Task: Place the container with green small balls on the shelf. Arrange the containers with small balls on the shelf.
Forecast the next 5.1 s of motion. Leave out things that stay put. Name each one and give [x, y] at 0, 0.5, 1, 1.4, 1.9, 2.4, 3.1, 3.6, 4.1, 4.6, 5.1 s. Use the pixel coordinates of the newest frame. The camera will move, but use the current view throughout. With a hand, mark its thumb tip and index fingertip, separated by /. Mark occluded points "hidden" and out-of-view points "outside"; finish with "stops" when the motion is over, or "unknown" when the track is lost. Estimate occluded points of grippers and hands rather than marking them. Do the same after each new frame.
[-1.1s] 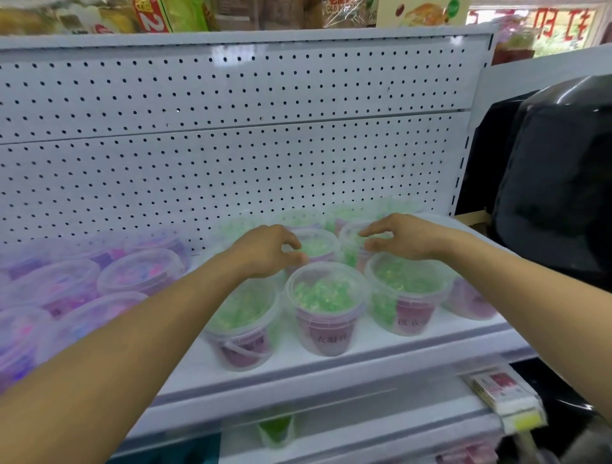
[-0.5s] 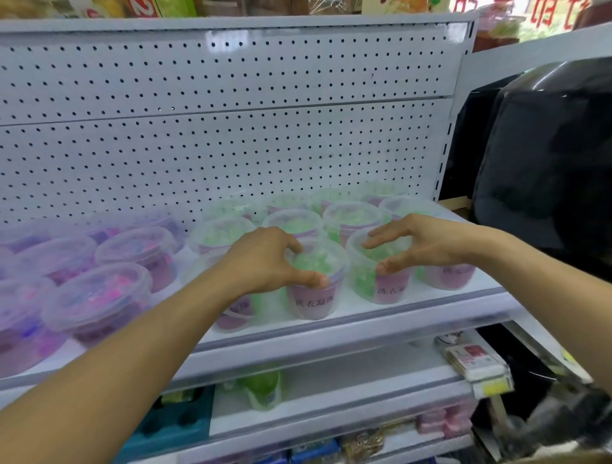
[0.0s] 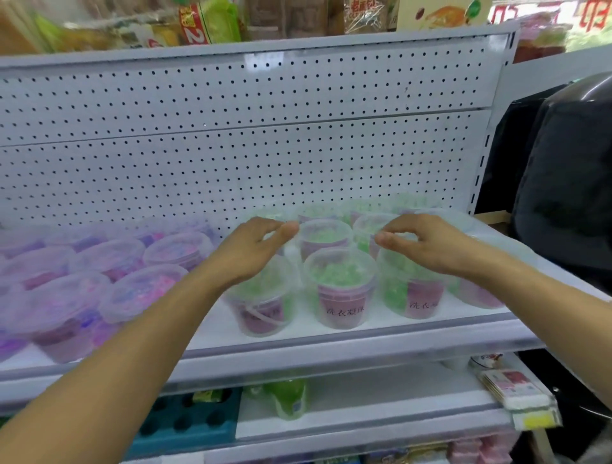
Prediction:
clear tub of green balls: [340, 285] [340, 285] [340, 285] [340, 285] [337, 285] [334, 285] [337, 270] stops
left hand: [299, 222]/[299, 229] [263, 194]/[248, 214] [262, 230]/[257, 222] [262, 247]/[257, 235] [271, 297]/[258, 256] [264, 293]/[252, 258] [207, 270]/[203, 250] [102, 217]/[89, 236] [116, 216]/[111, 239] [74, 269]/[101, 250] [71, 270]/[94, 248]
right hand: [375, 234]/[374, 239] [307, 203]/[317, 226] [310, 221]/[309, 216] [313, 242]/[311, 235] [330, 305]/[312, 263] [337, 297]/[326, 260] [279, 253]/[281, 246] [165, 221]/[181, 217] [156, 226]/[190, 225] [141, 261]/[168, 237] [133, 254]/[162, 236]

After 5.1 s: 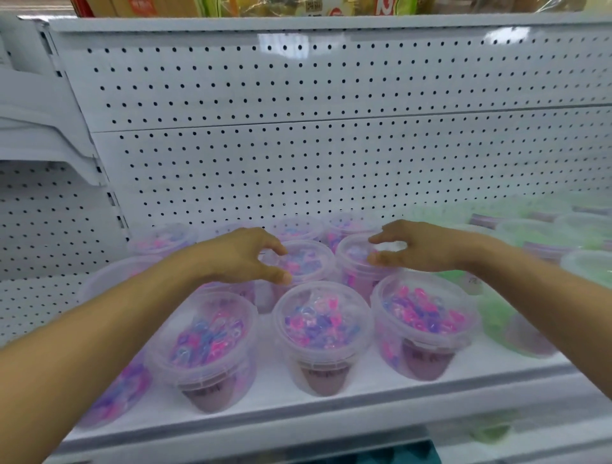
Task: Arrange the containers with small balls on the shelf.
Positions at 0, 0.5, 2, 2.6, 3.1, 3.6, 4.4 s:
clear tub of pink and purple balls: [425, 323] [421, 330] [269, 338] stops
left hand: [294, 279]/[290, 252] [351, 370]/[317, 301] [185, 212]/[189, 207] [150, 221]/[154, 226] [195, 287]/[184, 271] [99, 259]/[94, 286] [213, 389]/[217, 309]
right hand: [368, 260]/[366, 238] [445, 356]/[407, 283] [268, 236]/[281, 233] [225, 235]/[236, 228] [268, 261]/[290, 267] [208, 276]/[219, 283] [286, 379]/[275, 334]

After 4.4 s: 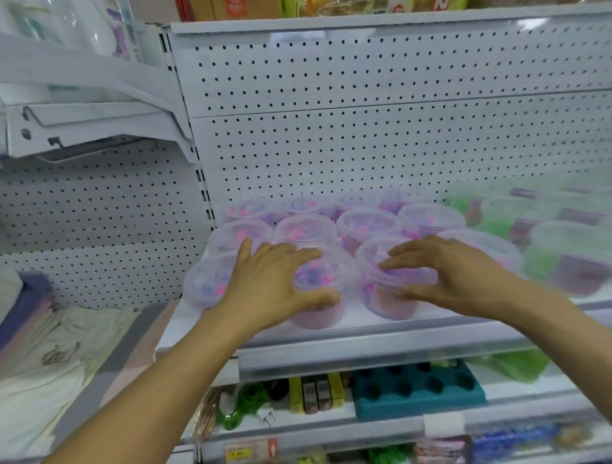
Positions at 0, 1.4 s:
left hand: [341, 298]/[323, 251] [362, 297]/[347, 268]
right hand: [390, 295]/[375, 267] [499, 280]/[489, 256]

